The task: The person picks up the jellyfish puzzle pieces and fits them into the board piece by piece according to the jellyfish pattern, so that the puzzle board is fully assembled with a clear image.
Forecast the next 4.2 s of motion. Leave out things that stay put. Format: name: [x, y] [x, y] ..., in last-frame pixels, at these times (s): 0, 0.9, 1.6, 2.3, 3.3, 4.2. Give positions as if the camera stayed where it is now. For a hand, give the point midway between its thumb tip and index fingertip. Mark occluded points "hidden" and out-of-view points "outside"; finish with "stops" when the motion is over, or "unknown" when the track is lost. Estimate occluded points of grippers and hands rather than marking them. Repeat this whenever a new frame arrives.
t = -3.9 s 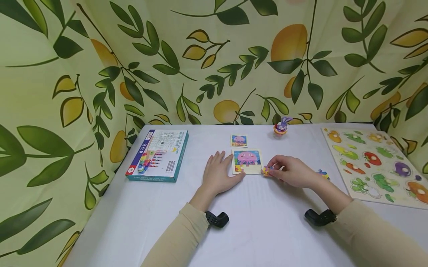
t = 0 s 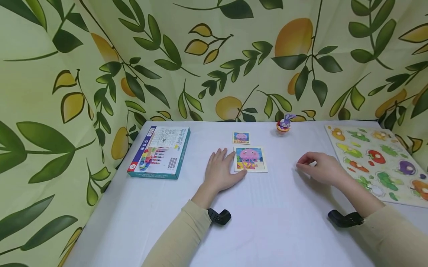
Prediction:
blue and yellow jigsaw piece: hidden [327, 172] [320, 173] [311, 172] [287, 167] hidden
right hand: [301, 167] [331, 175] [327, 176] [313, 176] [288, 173] unknown

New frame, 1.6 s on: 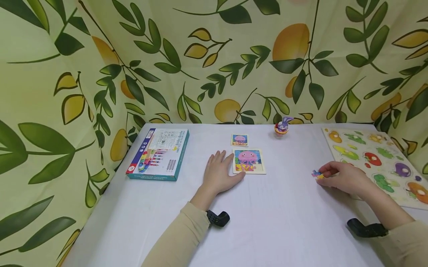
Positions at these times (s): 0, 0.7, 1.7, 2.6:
blue and yellow jigsaw piece: [318, 175] [308, 174] [285, 169] hidden
right hand: [324, 178] [311, 178] [286, 175] unknown

